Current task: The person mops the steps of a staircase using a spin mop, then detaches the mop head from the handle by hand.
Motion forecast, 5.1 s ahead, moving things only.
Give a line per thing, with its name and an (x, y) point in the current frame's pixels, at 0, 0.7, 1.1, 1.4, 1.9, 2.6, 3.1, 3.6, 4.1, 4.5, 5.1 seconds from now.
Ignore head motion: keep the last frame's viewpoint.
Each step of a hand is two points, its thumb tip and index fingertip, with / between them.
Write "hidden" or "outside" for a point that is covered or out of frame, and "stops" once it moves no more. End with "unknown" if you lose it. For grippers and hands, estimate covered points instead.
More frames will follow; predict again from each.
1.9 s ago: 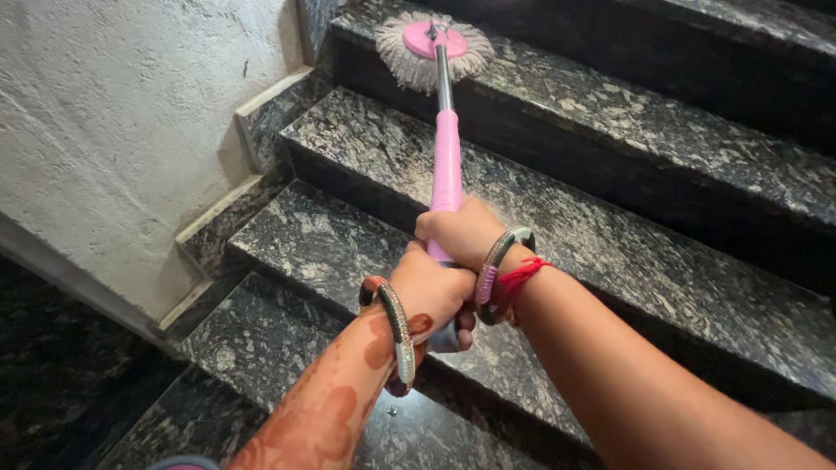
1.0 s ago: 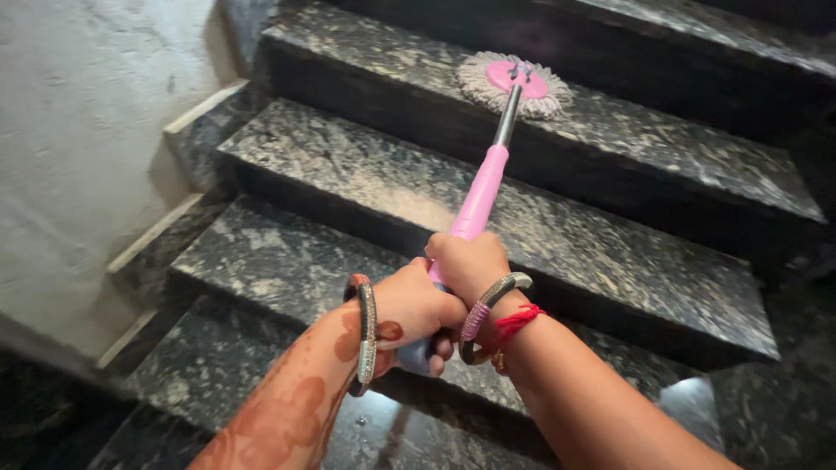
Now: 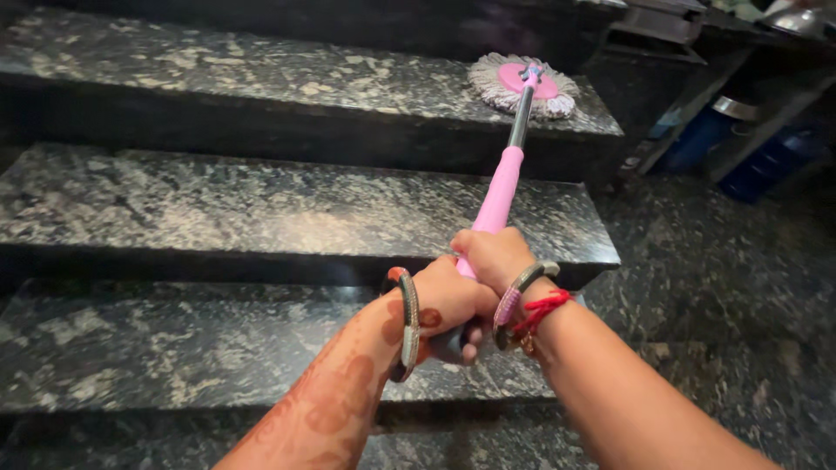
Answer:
pink spin mop: (506, 172) (527, 177) (449, 186) (388, 196) (289, 204) (118, 215) (125, 200) (81, 151) (11, 126) outside outside
left hand: (494, 311)/(493, 309) (503, 307)/(495, 298) (405, 307)/(394, 303) (346, 321)/(332, 325) (271, 345)/(267, 343) (224, 341)/(222, 358) (263, 311)/(262, 310) (180, 232)/(192, 244) (123, 195)/(102, 259) (86, 201)/(87, 226) (64, 242)/(85, 272)
right hand: (460, 240)/(467, 252) (467, 234)/(471, 244) (372, 238)/(377, 256) (308, 256)/(318, 275) (224, 286)/(237, 301) (138, 323)/(173, 319) (167, 282)/(191, 294) (118, 244)/(176, 216) (51, 246)/(81, 262) (87, 240)/(97, 255) (48, 220)/(66, 294)

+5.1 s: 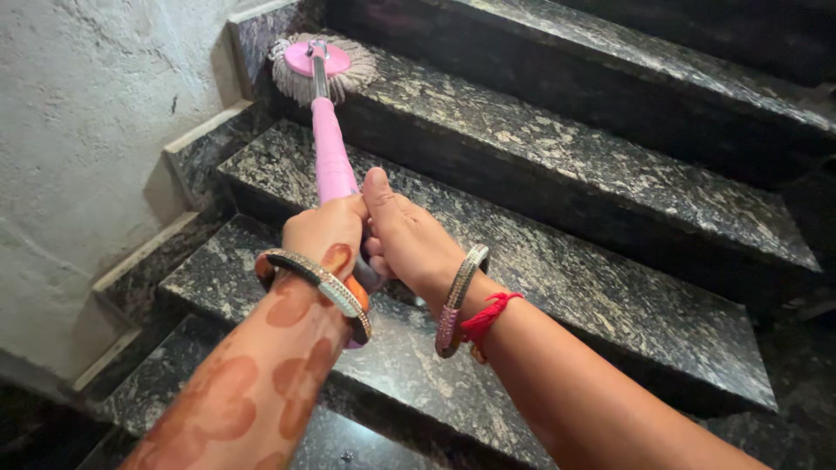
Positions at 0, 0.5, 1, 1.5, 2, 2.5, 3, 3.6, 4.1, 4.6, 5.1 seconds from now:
pink spin mop: (327, 125) (324, 118) (329, 119) (345, 141) (350, 121) (327, 103) (336, 114) (393, 155) (444, 188) (505, 210) (551, 230)
left hand: (373, 189)/(372, 214) (362, 171)/(359, 188) (355, 179)/(349, 197) (383, 216)/(388, 229) (381, 195)/(384, 219) (347, 169)/(337, 184) (363, 189)/(351, 200) (445, 261)/(435, 273) (479, 322)/(475, 326) (502, 358)/(497, 350) (496, 353)/(489, 341)
right hand: (378, 172)/(357, 225) (371, 188)/(358, 212) (382, 185)/(364, 220) (355, 188)/(341, 235) (391, 142)/(362, 181) (389, 201)/(402, 205) (400, 190)/(389, 236) (394, 227)/(393, 252) (412, 262)/(423, 270) (464, 259)/(478, 255) (476, 256)/(488, 267)

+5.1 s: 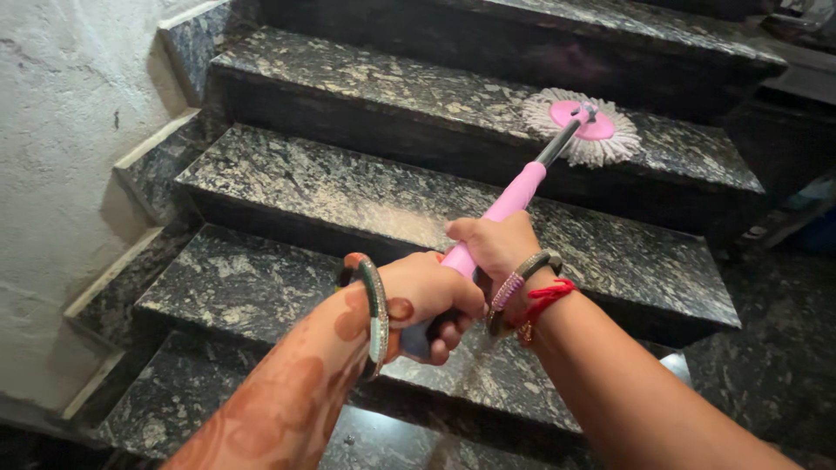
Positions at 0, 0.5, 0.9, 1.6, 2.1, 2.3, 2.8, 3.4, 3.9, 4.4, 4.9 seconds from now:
pink spin mop: (520, 187) (435, 181) (319, 165) (261, 122) (307, 129) (342, 138) (447, 154) (632, 180) (734, 189) (681, 198) (561, 191)
left hand: (479, 312)/(472, 302) (393, 315)/(380, 297) (336, 303)/(323, 301) (312, 209)/(314, 226) (355, 244)/(350, 246) (375, 253)/(371, 252) (449, 277)/(445, 255) (601, 294)/(590, 286) (701, 296)/(687, 291) (614, 290)/(601, 284) (467, 266)/(459, 266)
right hand: (452, 223)/(465, 232) (370, 232)/(420, 218) (277, 233)/(310, 216) (245, 172)/(258, 205) (280, 190)/(292, 221) (315, 189)/(328, 213) (406, 199)/(409, 214) (564, 215)/(557, 229) (660, 221)/(650, 235) (598, 218)/(593, 240) (463, 204)/(458, 220)

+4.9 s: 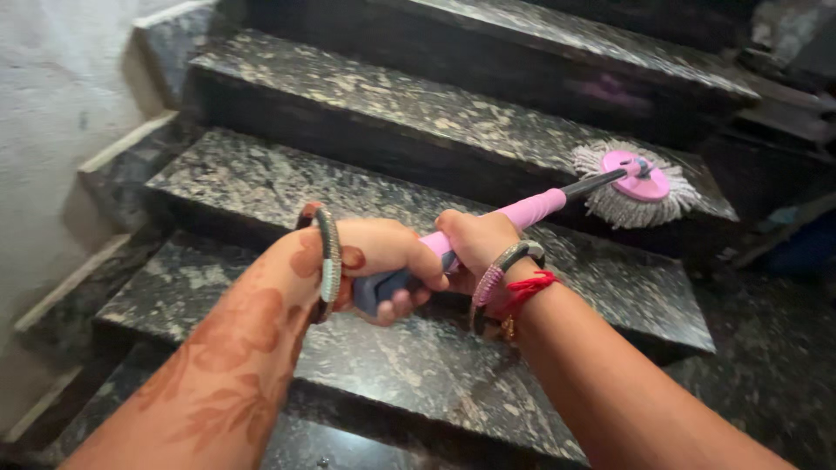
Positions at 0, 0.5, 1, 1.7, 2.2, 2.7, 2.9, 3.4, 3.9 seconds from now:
pink spin mop: (533, 209) (412, 189) (288, 164) (221, 122) (249, 99) (259, 100) (270, 103) (342, 135) (425, 160)
left hand: (439, 281)/(432, 281) (309, 279)/(299, 283) (214, 276)/(204, 289) (267, 206)/(277, 215) (282, 159)/(272, 175) (291, 176)/(279, 178) (307, 186)/(297, 188) (366, 248)/(364, 250) (431, 276)/(428, 282)
right hand: (440, 219)/(435, 235) (308, 211)/(308, 237) (186, 210)/(200, 253) (199, 132)/(211, 198) (291, 141)/(297, 173) (343, 150)/(345, 183) (328, 146)/(329, 182) (348, 147)/(334, 190) (392, 180)/(394, 186)

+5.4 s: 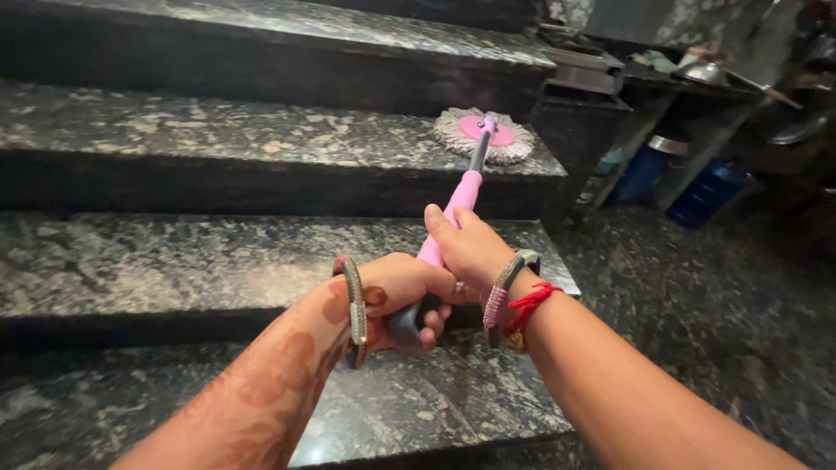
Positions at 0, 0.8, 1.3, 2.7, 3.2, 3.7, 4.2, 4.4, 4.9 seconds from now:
pink spin mop: (464, 193) (483, 201) (455, 219) (33, 290) outside outside outside outside outside
left hand: (461, 289)/(452, 298) (467, 285)/(466, 287) (408, 305)/(399, 308) outside outside outside outside outside (5, 294)/outside
right hand: (432, 209)/(432, 232) (454, 227)/(444, 255) (392, 240)/(403, 265) outside outside outside outside outside/(15, 274) outside/(35, 289)

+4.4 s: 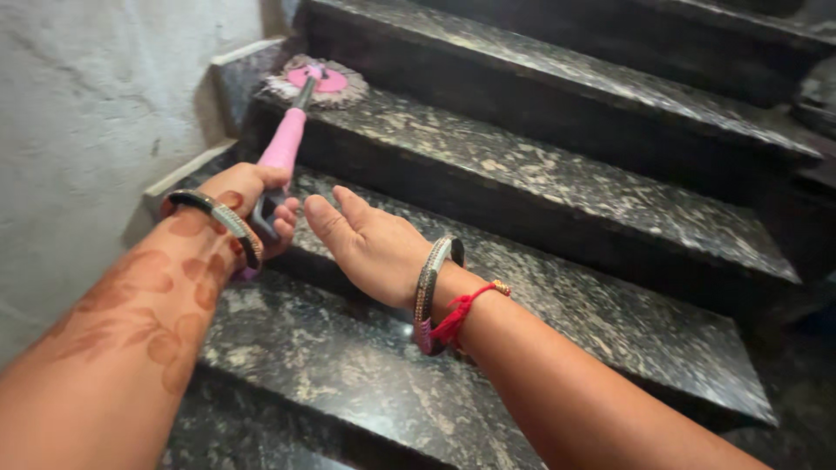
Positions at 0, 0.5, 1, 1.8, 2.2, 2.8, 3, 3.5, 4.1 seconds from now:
pink spin mop: (286, 133) (299, 142) (330, 157) (405, 192) (452, 207) (533, 224) (563, 229) (653, 248) (718, 260)
left hand: (286, 172)/(284, 192) (322, 201)/(313, 210) (340, 244)/(331, 249) (372, 296)/(364, 293) (403, 312)/(393, 307) (470, 332)/(461, 321) (498, 335)/(489, 325) (579, 346)/(573, 339) (652, 348)/(639, 346)
right hand: (312, 206)/(344, 189) (315, 215)/(348, 203) (319, 191)/(326, 206) (337, 207)/(348, 250) (381, 211)/(387, 250) (459, 210)/(458, 249) (488, 212)/(485, 250) (578, 229)/(564, 265) (640, 255)/(630, 280)

